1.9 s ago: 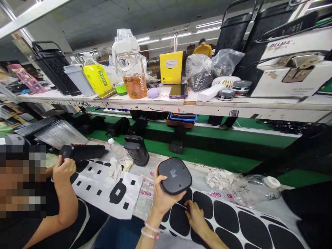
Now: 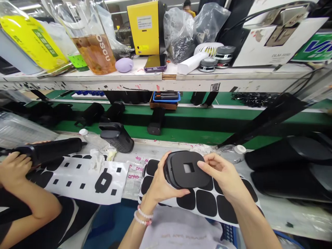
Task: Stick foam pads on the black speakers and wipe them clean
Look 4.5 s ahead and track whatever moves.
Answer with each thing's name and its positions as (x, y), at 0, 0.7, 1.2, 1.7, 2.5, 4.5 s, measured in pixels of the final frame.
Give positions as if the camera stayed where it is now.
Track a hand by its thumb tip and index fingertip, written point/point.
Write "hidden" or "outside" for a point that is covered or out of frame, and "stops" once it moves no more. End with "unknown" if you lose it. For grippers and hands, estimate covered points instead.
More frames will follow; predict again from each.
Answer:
black speaker with handle: (182, 172) (181, 171) (181, 171) (182, 170) (181, 169) (191, 161)
black foam pad with square hole: (190, 169) (185, 169) (185, 169) (184, 169) (183, 167) hidden
left hand: (187, 194)/(166, 154) (187, 193)/(168, 153) (188, 193)/(168, 152) (188, 192)/(166, 150) (185, 188)/(166, 149) (138, 149)/(143, 143)
right hand: (198, 162)/(203, 165) (192, 162)/(199, 165) (192, 161)/(198, 165) (190, 160)/(197, 165) (190, 159)/(193, 165) (301, 161)/(283, 179)

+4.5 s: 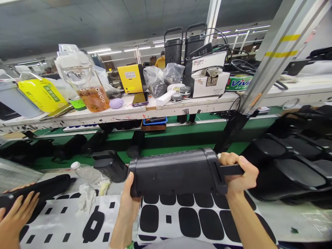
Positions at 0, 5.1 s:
black speaker with handle: (176, 173) (205, 187)
left hand: (131, 172)/(136, 166) (94, 211)/(94, 211)
right hand: (238, 157)/(237, 173) (219, 167)/(213, 153)

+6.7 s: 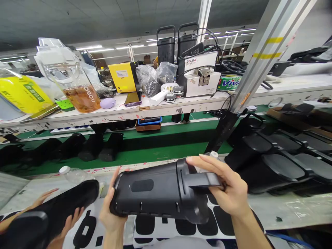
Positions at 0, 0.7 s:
black speaker with handle: (158, 190) (181, 187)
left hand: (108, 185)/(116, 170) (184, 218)/(155, 167)
right hand: (204, 175)/(197, 156) (185, 160)/(186, 164)

